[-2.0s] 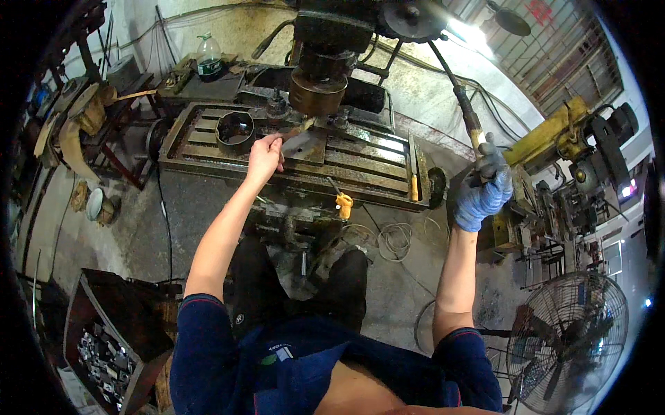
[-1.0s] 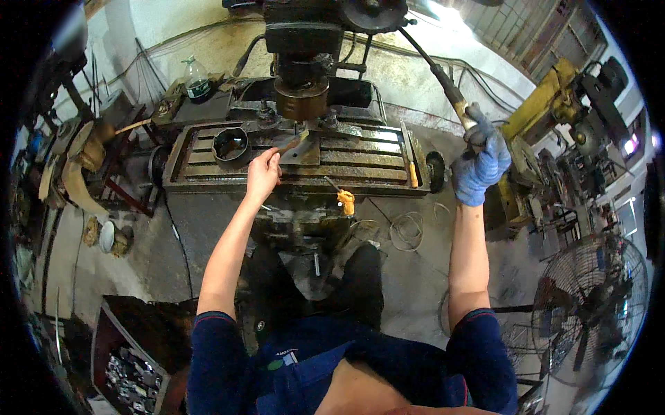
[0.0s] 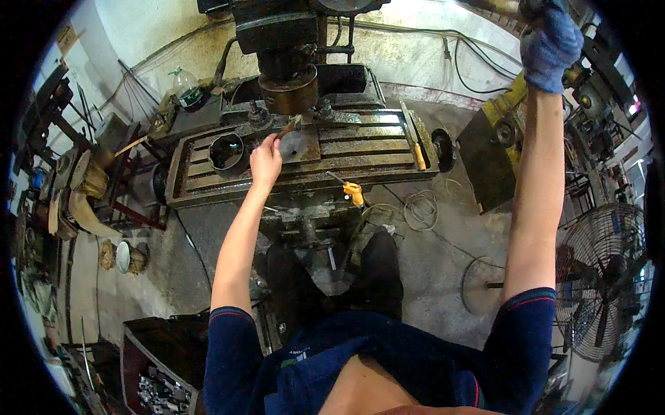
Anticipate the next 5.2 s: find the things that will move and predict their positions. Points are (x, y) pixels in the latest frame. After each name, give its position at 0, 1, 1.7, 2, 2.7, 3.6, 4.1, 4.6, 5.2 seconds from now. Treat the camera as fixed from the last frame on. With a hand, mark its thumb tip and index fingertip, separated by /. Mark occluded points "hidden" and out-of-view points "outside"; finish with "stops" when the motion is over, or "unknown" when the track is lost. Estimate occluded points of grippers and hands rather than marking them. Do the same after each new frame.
wooden-handled oil brush: (287, 129) (222, 151) stops
long drill press feed lever: (497, 5) outside stops
yellow air blow gun: (353, 192) (353, 192) (363, 172) (323, 154) (338, 225) (310, 274) (311, 263) stops
left hand: (277, 140)/(275, 135) (223, 173)/(214, 160) (237, 225)/(235, 214) (247, 225)/(247, 209) (273, 220)/(276, 210) (230, 272)/(233, 265) (127, 375)/(120, 365) (179, 390)/(163, 377) (179, 393)/(172, 390)
right hand: (562, 17)/(541, 4) (363, 208)/(364, 204) (364, 186)/(380, 175) (328, 167)/(344, 162) (340, 244)/(360, 235) (315, 289)/(328, 280) (322, 280)/(333, 270) (327, 282)/(337, 272) (326, 281)/(331, 269)

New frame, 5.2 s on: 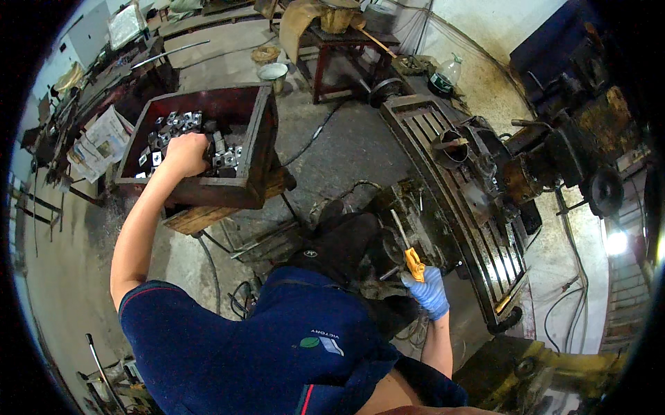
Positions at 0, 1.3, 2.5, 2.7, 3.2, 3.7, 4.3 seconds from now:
long drill press feed lever: (641, 254) (641, 254) (641, 254) (641, 254) (641, 254) (614, 261) (600, 266)
yellow air blow gun: (414, 262) (493, 262) (459, 266) stops
small metal block: (207, 148) (476, 196) (492, 196) (492, 193) (491, 188) (492, 193) (491, 193)
left hand: (199, 162)/(198, 153) (465, 201)/(463, 194) (481, 200)/(484, 196) (483, 197)/(486, 193) (481, 191)/(481, 180) (484, 196)/(484, 186) (482, 194)/(484, 185)
right hand: (402, 278)/(408, 277) (481, 264)/(482, 260) (448, 335)/(446, 333) (451, 343)/(450, 339) unknown

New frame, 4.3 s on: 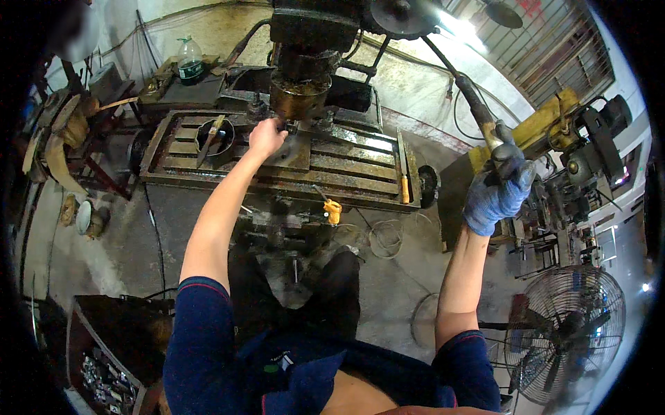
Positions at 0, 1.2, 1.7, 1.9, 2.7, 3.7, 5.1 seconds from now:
long drill press feed lever: (477, 106) (450, 111) (469, 113) (471, 110) (508, 83) hidden (536, 48)
yellow air blow gun: (332, 211) (332, 211) (332, 211) (332, 211) (332, 211) (332, 211) (311, 155)
left hand: (286, 134)/(281, 123) (104, 229)/(104, 206) (74, 338)/(68, 328) (100, 343)/(90, 335) (109, 342)/(101, 329) (85, 340)/(85, 334) (194, 243)/(206, 238)
right hand: (529, 166)/(501, 168) (482, 174)/(466, 153) (491, 156)/(487, 142) (501, 155)/(490, 132) (540, 109)/(540, 102) (350, 213)/(347, 214) (315, 172)/(326, 170)

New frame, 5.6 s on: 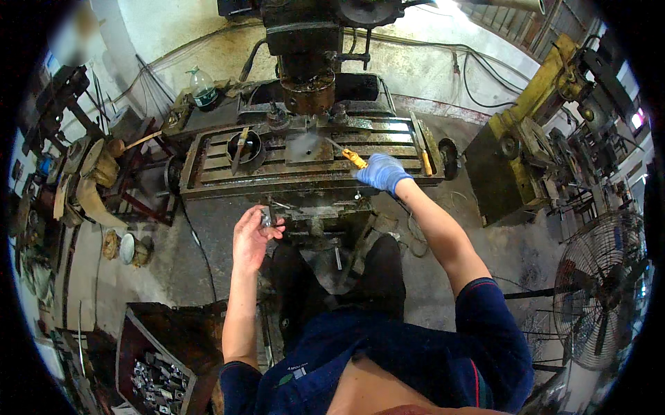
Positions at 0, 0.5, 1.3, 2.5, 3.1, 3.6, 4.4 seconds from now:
long drill press feed lever: outside outside outside outside outside outside (465, 37)
yellow air blow gun: (354, 159) (337, 251) (336, 247) (363, 192) stops
small metal block: (266, 217) (298, 233) (282, 236) (294, 182) (305, 137) (310, 125) (306, 127)
left hand: (257, 212)/(267, 207) (282, 222)/(282, 222) (270, 224)/(271, 228) (300, 189)/(293, 184) (307, 144)/(304, 138) (309, 134)/(303, 126) (307, 133)/(298, 130)
right hand: (355, 174)/(372, 173) (346, 266)/(362, 259) (345, 263)/(356, 254) (372, 206)/(380, 205) (419, 238)/(419, 236) (439, 223)/(439, 216) (542, 66)/(521, 54)

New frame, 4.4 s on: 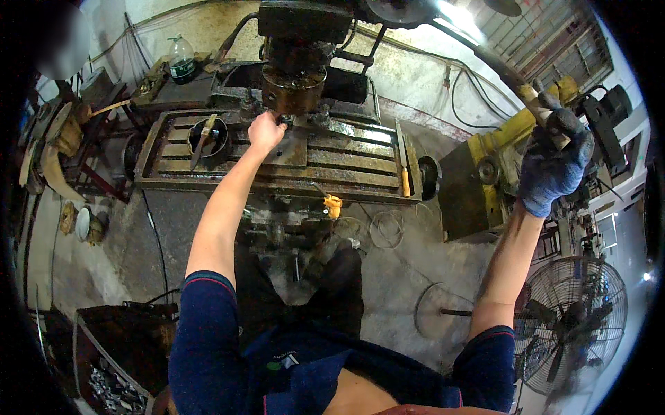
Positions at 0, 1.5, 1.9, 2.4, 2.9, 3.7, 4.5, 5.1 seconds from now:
long drill press feed lever: (509, 76) (486, 104) (473, 103) (469, 104) (463, 117) (495, 112) (523, 65) (538, 34)
left hand: (283, 127)/(274, 122) (259, 139)/(265, 128) (213, 151)/(224, 141) (52, 323)/(47, 303) (120, 338)/(110, 320) (104, 335)/(103, 331) (106, 335)/(100, 331) (100, 336)/(94, 332)
right hand: (578, 135)/(558, 113) (537, 170)/(516, 151) (515, 165)/(500, 152) (507, 156)/(495, 145) (489, 167)/(475, 158) (517, 163)/(501, 146) (559, 140)/(573, 129) (326, 211)/(328, 209)

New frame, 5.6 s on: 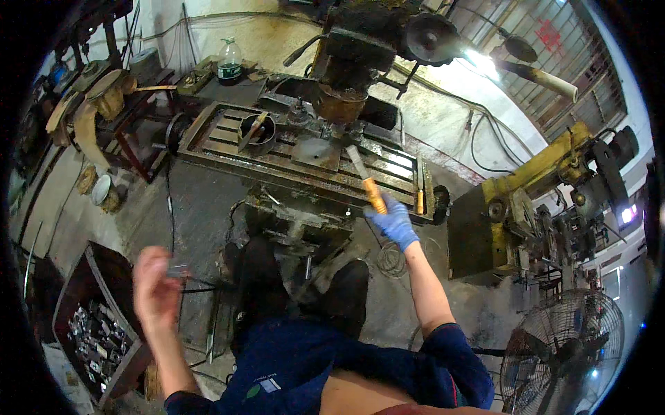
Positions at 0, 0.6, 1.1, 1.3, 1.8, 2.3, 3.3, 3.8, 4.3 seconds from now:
long drill press feed lever: (526, 72) (526, 72) (526, 72) (526, 72) (526, 72) (526, 72) (523, 96) (490, 118) (484, 120)
yellow air blow gun: (374, 194) (344, 176) (339, 258) (344, 259) (374, 220) (356, 210) stops
small metal block: (177, 272) (250, 224) (277, 218) (282, 213) (314, 159) (332, 139) (326, 130) stops
left hand: (154, 264)/(158, 253) (240, 214)/(254, 210) (274, 209)/(273, 213) (283, 204)/(275, 210) (316, 165)/(306, 163) (325, 146)/(326, 140) (324, 138)/(317, 132) (318, 139)/(311, 135) (245, 143)/(244, 122)
right hand: (367, 209)/(377, 197) (341, 194)/(358, 199) (341, 278)/(350, 269) (346, 277)/(354, 268) (375, 242)/(375, 229) (352, 215)/(353, 215) (586, 131)/(567, 112) (537, 164)/(516, 159) (530, 171)/(510, 164)

